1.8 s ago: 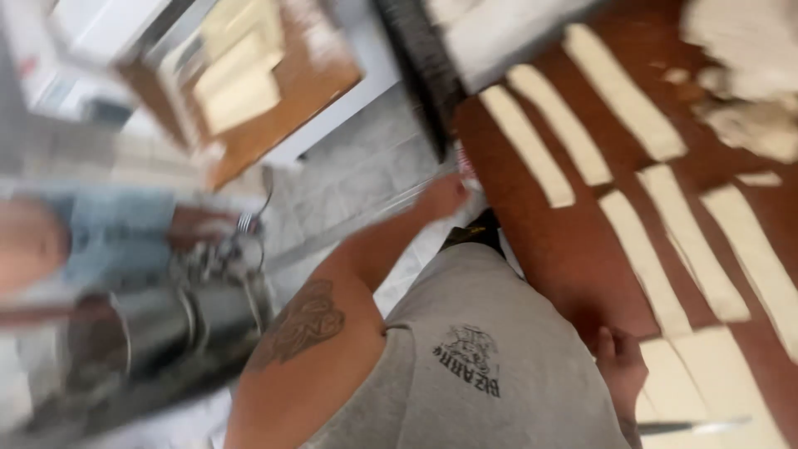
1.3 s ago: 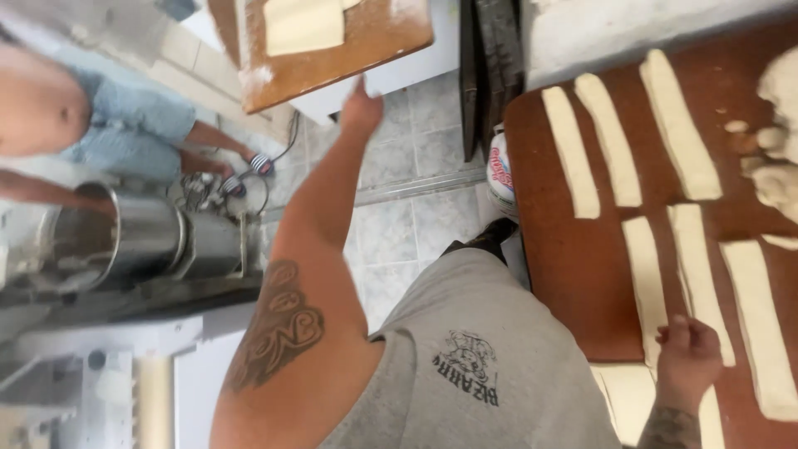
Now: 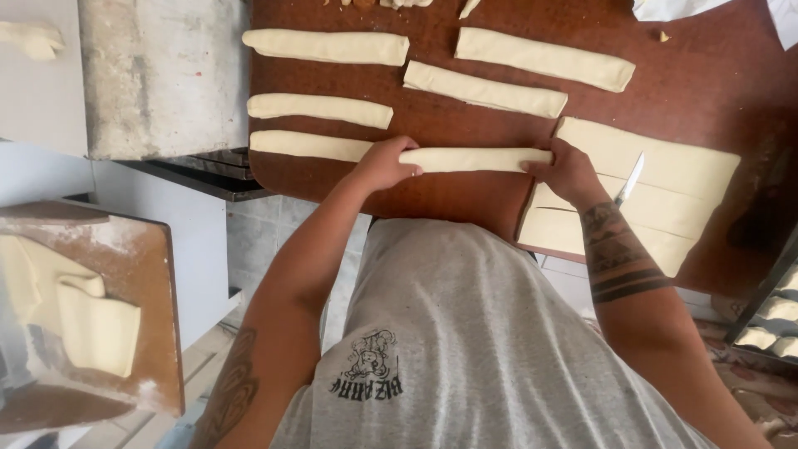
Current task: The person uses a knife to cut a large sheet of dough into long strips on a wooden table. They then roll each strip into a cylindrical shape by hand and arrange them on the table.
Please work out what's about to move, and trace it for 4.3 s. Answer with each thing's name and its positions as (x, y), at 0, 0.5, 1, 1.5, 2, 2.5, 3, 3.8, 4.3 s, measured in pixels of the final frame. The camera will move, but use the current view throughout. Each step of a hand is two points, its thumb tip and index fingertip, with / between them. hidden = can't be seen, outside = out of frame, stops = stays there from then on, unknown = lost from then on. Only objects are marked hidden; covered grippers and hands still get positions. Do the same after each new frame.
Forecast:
rolled dough strip: (474, 160) (404, 199) (319, 173) (313, 175) stops
left hand: (419, 172)/(416, 147) (355, 203)/(344, 186) (280, 167)/(268, 152) (271, 172)/(258, 151) (305, 201)/(297, 186) (364, 256)/(357, 251) (358, 238)/(345, 222) (345, 126)/(336, 94) (406, 82)/(407, 52)
right hand: (524, 166)/(539, 151) (454, 202)/(460, 186) (356, 184)/(375, 174) (373, 189)/(396, 185) (522, 163)/(534, 162) (593, 142)/(585, 142) (598, 145)/(585, 154) (537, 194)/(537, 192) (544, 216)/(546, 212)

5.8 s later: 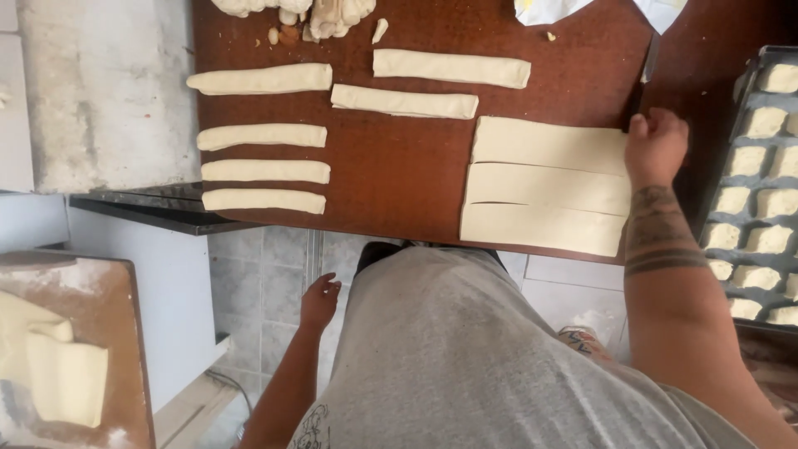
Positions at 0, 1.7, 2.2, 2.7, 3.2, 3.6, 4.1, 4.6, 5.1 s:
left hand: (336, 284)/(335, 276) (429, 275)/(423, 270) (413, 322)/(408, 312) (561, 283)/(555, 267) (452, 288)/(397, 292) (449, 411)/(422, 396) (432, 418)/(426, 405) (460, 442)/(455, 429) (467, 444)/(461, 432)
right hand: (642, 119)/(651, 112) (592, 207)/(608, 211) (574, 255)/(609, 227) unknown

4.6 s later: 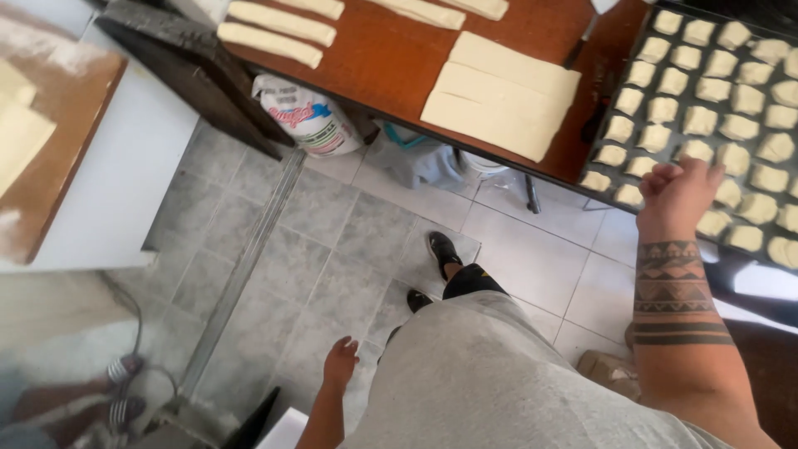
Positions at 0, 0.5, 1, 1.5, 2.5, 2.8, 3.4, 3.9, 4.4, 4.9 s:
flat dough strip: (485, 127) (485, 127) (485, 127) (485, 127) (485, 127) (485, 127) (485, 127) (456, 108) (382, 25) (297, 157)
left hand: (353, 343)/(353, 338) (360, 357)/(357, 351) (350, 361)/(345, 362) (104, 253)/(57, 250) (345, 343)/(338, 341) (343, 337)/(336, 333) (347, 336)/(339, 332) (339, 332)/(333, 332) (363, 235)/(362, 236) (252, 185)/(289, 162)
right hand: (679, 171)/(720, 168) (476, 283)/(480, 272) (507, 260)/(510, 261) (515, 265)/(518, 267) (499, 262)/(503, 264) (499, 265)/(505, 265) (521, 209)/(520, 200) (532, 136)/(535, 149) (434, 82)/(430, 65) (341, 120)/(333, 112)

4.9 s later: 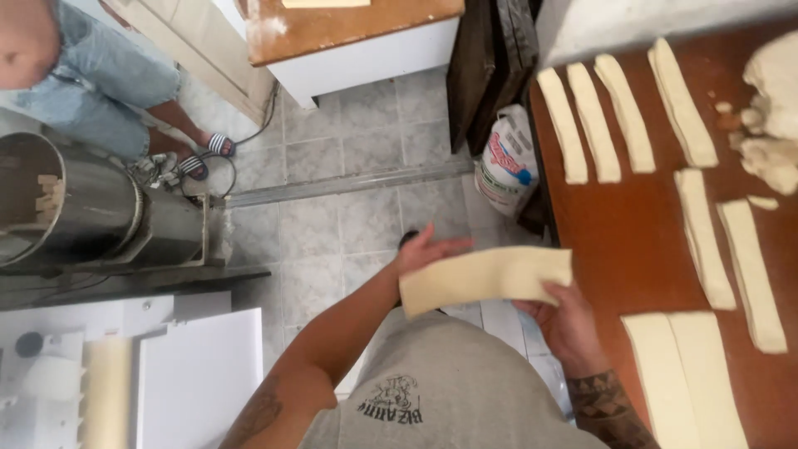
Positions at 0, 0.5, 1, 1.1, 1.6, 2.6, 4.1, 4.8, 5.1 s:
flat dough strip: (486, 277) (404, 148) outside stops
long dough strip: (658, 380) (658, 380) (658, 380) (658, 380) (658, 380) (628, 319) (629, 319) (629, 318) (623, 315)
left hand: (431, 226)/(473, 242) (355, 141)/(368, 128) (357, 93)/(361, 91) (401, 153)/(407, 148) (554, 249)/(557, 243) (618, 264)/(625, 247) (595, 291)/(626, 285) (608, 330)/(648, 332) (602, 342)/(640, 347)
right hand: (547, 282)/(548, 261) (446, 98)/(448, 89) (457, 174)/(461, 175) (470, 264)/(477, 261) (644, 436)/(646, 444) (660, 382)/(674, 393) (609, 336)/(651, 328) (615, 348)/(656, 361) (628, 345)/(650, 360)

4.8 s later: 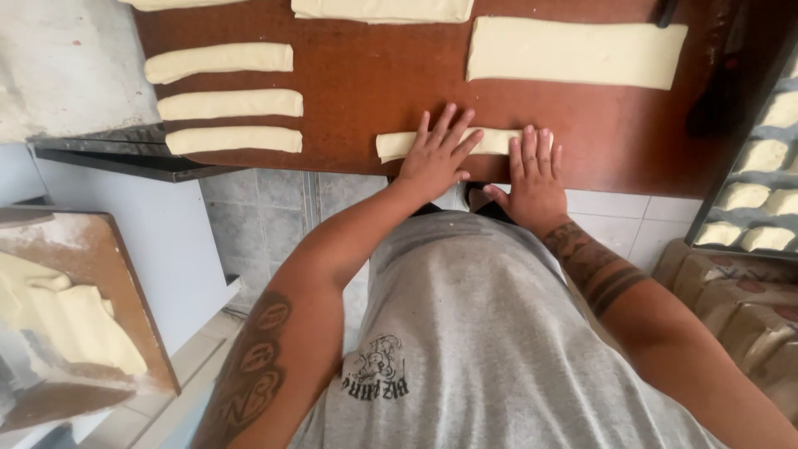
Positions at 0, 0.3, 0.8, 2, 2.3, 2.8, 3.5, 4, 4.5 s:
long dough strip: (465, 142) (462, 144) (465, 145) (431, 128) (391, 74) stops
long dough strip: (576, 52) (576, 52) (576, 52) (576, 52) (576, 52) (573, 55) (540, 130) (501, 145) (501, 155)
left hand: (469, 178)/(482, 135) (482, 186)/(497, 146) (398, 156)/(401, 131) (372, 150)/(362, 127) (323, 86)/(305, 57) (485, 42)/(471, 24) (472, 107)/(479, 86) (459, 141)/(465, 122) (443, 167)/(456, 152)
right hand: (486, 191)/(515, 142) (487, 174)/(515, 138) (501, 177)/(517, 134) (483, 133)/(492, 114) (460, 79)/(476, 59) (665, 54)/(692, 56) (619, 128)/(633, 101) (534, 145)/(541, 117) (530, 184)/(526, 153)

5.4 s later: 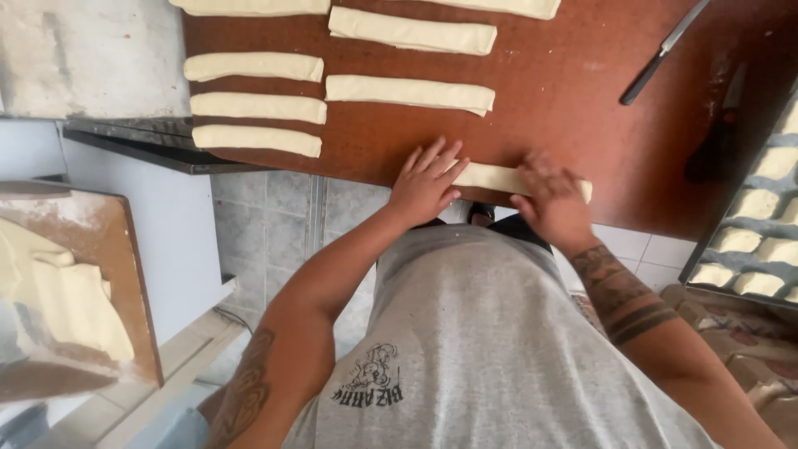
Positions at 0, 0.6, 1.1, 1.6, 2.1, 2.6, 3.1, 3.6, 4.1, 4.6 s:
rolled dough strip: (413, 31) (413, 31) (413, 31) (413, 31) (427, 39) (449, 77) (455, 81) stops
thick rolled dough strip: (501, 5) (501, 5) (501, 5) (501, 5) (501, 5) (501, 5) outside (438, 6) stops
tapered rolled dough strip: (253, 5) (253, 5) (253, 5) (253, 5) (253, 5) (253, 5) (253, 5) (253, 5) outside (234, 11)
long dough strip: (505, 180) (507, 174) (425, 130) (425, 130) (424, 137) stops
left hand: (460, 198)/(469, 166) (452, 183)/(444, 164) (355, 131)/(350, 111) (340, 115)/(336, 97) (342, 31)/(348, 24) (359, 48)/(352, 38) outside (356, 3)/outside outside (186, 0)/outside
right hand: (509, 205)/(517, 167) (542, 209)/(559, 183) (462, 142)/(479, 125) (489, 113)/(507, 99) (451, 31)/(455, 19) (488, 47)/(502, 51) outside (507, 15)/outside outside (268, 5)/outside

